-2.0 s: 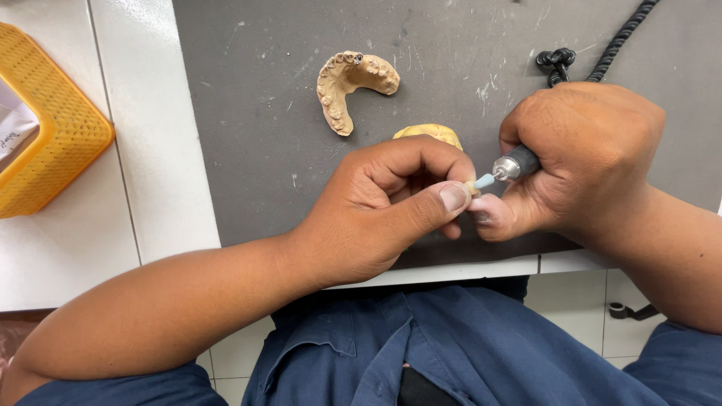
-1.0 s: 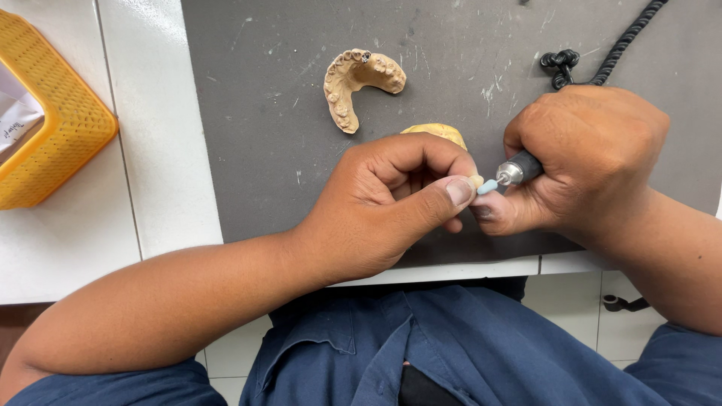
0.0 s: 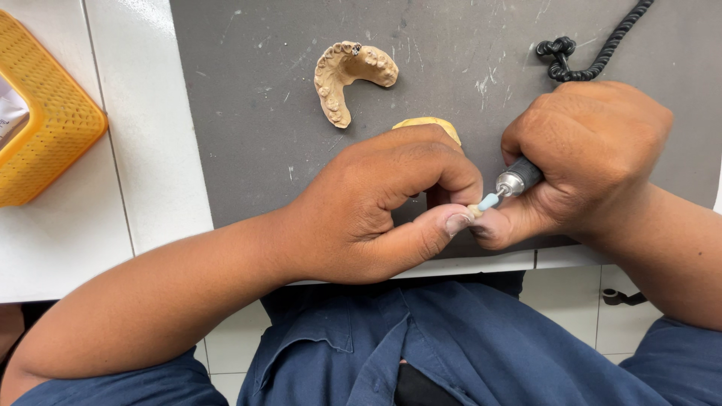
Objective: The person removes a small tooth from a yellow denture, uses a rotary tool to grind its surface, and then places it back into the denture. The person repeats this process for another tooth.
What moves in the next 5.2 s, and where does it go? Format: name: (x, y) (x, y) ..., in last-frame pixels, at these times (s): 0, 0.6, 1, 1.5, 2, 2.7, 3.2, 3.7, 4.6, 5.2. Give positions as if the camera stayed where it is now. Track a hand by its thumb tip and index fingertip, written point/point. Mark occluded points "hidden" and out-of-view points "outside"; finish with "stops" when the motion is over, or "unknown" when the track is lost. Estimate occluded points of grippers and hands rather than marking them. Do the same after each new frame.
small ivory tooth: (475, 210) (473, 195) (472, 192) (472, 181) (477, 181) (480, 184) (484, 205) (481, 211) (487, 183) (486, 176)
black rotary tool: (525, 175) (524, 172) (526, 164) (534, 171) (538, 158) (534, 164) (549, 171) (534, 174) (585, 217) (586, 219)
left hand: (456, 221)/(454, 216) (459, 204)/(449, 210) (458, 203)/(452, 207) (454, 183)/(468, 190) (458, 185)/(477, 189) (460, 190)/(477, 190) (467, 212)/(470, 213) (474, 217)/(471, 212) (463, 202)/(467, 192) (466, 200)/(470, 182)
right hand: (455, 233)/(525, 156) (457, 213)/(526, 153) (458, 212)/(526, 149) (459, 203)/(529, 151) (467, 198)/(534, 145) (469, 202)/(530, 150) (472, 220)/(540, 152) (469, 236)/(534, 154) (487, 192)/(507, 160) (491, 178)/(502, 153)

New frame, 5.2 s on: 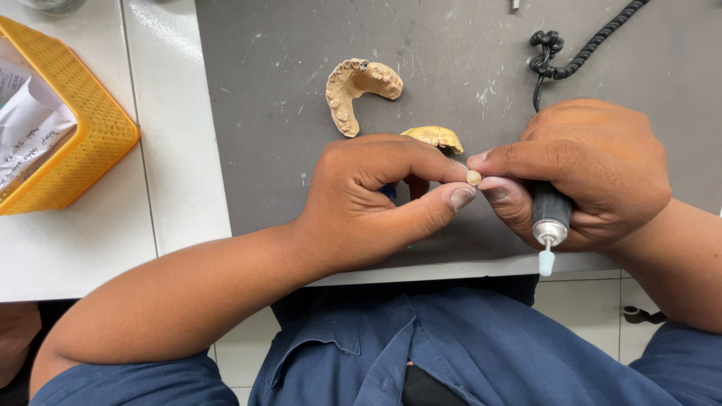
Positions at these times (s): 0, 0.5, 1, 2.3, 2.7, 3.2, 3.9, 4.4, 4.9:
small ivory tooth: (474, 177) (474, 173) (476, 180) (460, 162) (471, 164) (464, 184) (483, 161) (507, 144) (484, 141)
black rotary tool: (552, 203) (551, 193) (551, 198) (564, 104) (504, 80) (505, 110) stops
yellow denture model: (433, 135) (433, 135) (433, 135) (433, 135) (433, 135) (433, 135) (433, 135) (447, 113) (441, 120)
left hand: (458, 198)/(461, 183) (467, 185)/(448, 166) (469, 195)/(446, 172) (457, 178)/(451, 161) (467, 179)/(463, 162) (461, 209)/(471, 206) (391, 201)/(407, 157) (424, 140)/(402, 130) (430, 162)/(403, 132)
right hand: (479, 179)/(486, 158) (480, 173)/(478, 154) (477, 175)/(480, 162) (525, 104)/(555, 77) (489, 89)/(502, 63) (488, 202)/(477, 185) (490, 167)/(488, 154) (519, 155)/(509, 133) (497, 152)/(491, 130)

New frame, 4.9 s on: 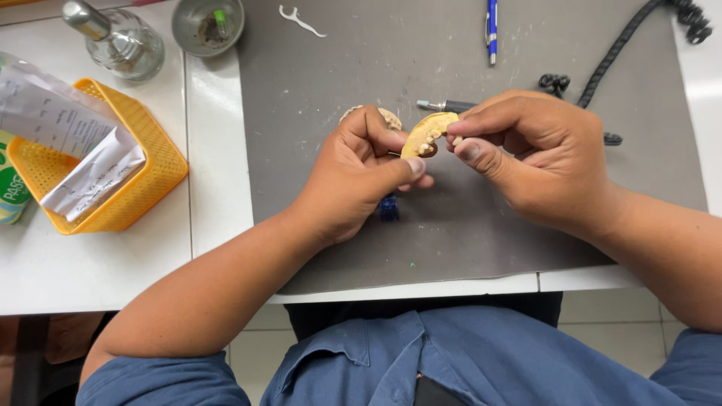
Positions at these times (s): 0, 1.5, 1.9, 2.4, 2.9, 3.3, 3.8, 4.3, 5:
small ivory tooth: (457, 141) (442, 162) (434, 170) (431, 181) (428, 194) (427, 196) (427, 201) (429, 205) (435, 189)
yellow denture model: (426, 131) (437, 160) (448, 177) (435, 190) (436, 201) (432, 205) (434, 210) (443, 214) (441, 199)
left hand: (419, 162)/(398, 141) (440, 202)/(436, 122) (412, 174)/(457, 158) (418, 197)/(443, 170) (422, 209)/(435, 178) (423, 209)/(435, 185) (424, 212)/(429, 186) (426, 211)/(430, 177) (430, 202)/(434, 164)
right hand: (467, 148)/(461, 133) (460, 163)/(453, 164) (462, 177)/(469, 140) (452, 192)/(465, 168) (446, 201)/(450, 177) (444, 204)/(448, 178) (441, 203)/(448, 181) (439, 206)/(451, 188) (464, 218)/(456, 183)

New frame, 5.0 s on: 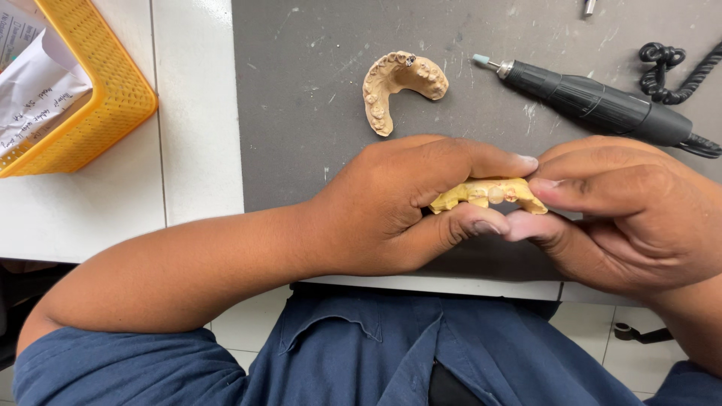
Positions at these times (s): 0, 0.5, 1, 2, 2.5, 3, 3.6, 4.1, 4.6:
small ivory tooth: (495, 195) (496, 207) (508, 190) (500, 198) (461, 236) (508, 194) hidden hidden hidden
yellow denture model: (487, 192) (490, 197) (495, 186) (493, 183) (460, 244) (493, 203) (501, 205) (541, 221) (579, 203)
left hand: (494, 224)/(511, 168) (497, 220)/(518, 169) (501, 219)/(529, 159) (490, 214)/(522, 141) (437, 233)/(546, 135) (485, 259)/(541, 127) (504, 227)/(518, 191) (540, 253)/(553, 202) (575, 234)/(583, 194)
right hand: (518, 231)/(524, 189) (508, 209)/(542, 199) (527, 216)/(563, 195) (512, 241)/(534, 222) (473, 273)/(495, 205) (532, 218)/(541, 219) (539, 208)/(557, 212) (678, 244)/(651, 175) unknown

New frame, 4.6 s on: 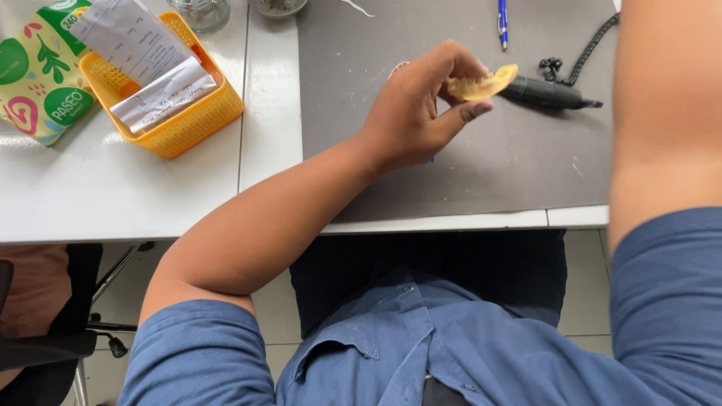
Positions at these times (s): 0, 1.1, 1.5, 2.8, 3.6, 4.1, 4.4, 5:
yellow denture model: (483, 87) (480, 123) (470, 111) (455, 120) (453, 131) (450, 132) (447, 135) (447, 144)
left hand: (490, 110)/(482, 79) (477, 144)/(478, 110) (472, 136)/(465, 100) (459, 143)/(455, 103) (457, 149)/(452, 112) (456, 152)/(450, 108) (452, 160)/(442, 101) (448, 169)/(439, 117)

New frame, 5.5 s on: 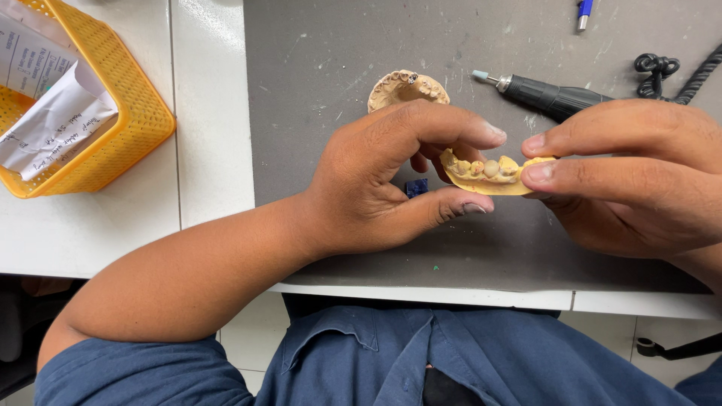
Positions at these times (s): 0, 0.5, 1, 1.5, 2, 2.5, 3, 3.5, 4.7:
small ivory tooth: (491, 168) (491, 172) (477, 189) (475, 198) (487, 194) (479, 199) (504, 192) (501, 195) hidden
yellow denture model: (489, 178) (497, 174) (476, 189) (465, 202) (476, 187) (467, 189) (499, 182) (488, 203) (489, 155)
left hand: (481, 214)/(478, 144) (480, 194)/(482, 123) (463, 172)/(492, 139) (467, 172)/(497, 136) (471, 218)/(474, 167) (465, 205)/(475, 160) (489, 240)/(481, 176) (485, 270)/(467, 197) (468, 171)/(468, 159)
right hand: (523, 187)/(532, 174) (523, 212)/(534, 195) (525, 228)/(489, 231) (503, 196)/(510, 164) (509, 193)/(520, 175) (511, 215)/(506, 188) (511, 182)/(519, 151) (502, 189)/(507, 163) (495, 173)/(525, 166)

